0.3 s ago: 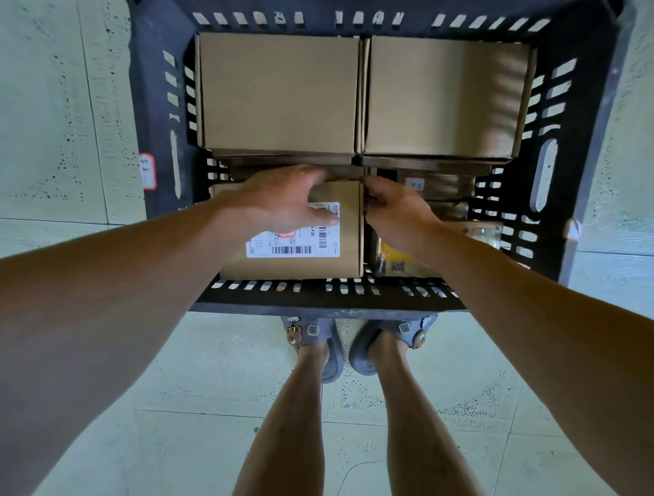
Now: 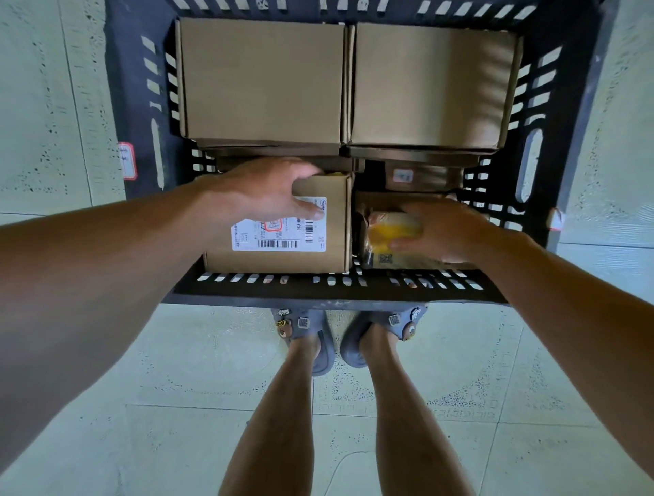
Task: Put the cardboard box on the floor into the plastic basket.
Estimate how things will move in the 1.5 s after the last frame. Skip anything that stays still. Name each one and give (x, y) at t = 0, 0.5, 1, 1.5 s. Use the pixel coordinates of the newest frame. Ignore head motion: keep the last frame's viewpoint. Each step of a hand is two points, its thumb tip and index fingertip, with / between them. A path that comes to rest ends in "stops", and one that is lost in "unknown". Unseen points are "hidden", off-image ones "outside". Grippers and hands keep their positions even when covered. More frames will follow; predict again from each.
left hand: (325, 212)/(322, 175) (331, 217)/(330, 168) (323, 160)/(314, 117) (307, 151)/(312, 100)
right hand: (382, 246)/(392, 212) (376, 241)/(384, 203) (409, 161)/(421, 97) (410, 161)/(404, 125)

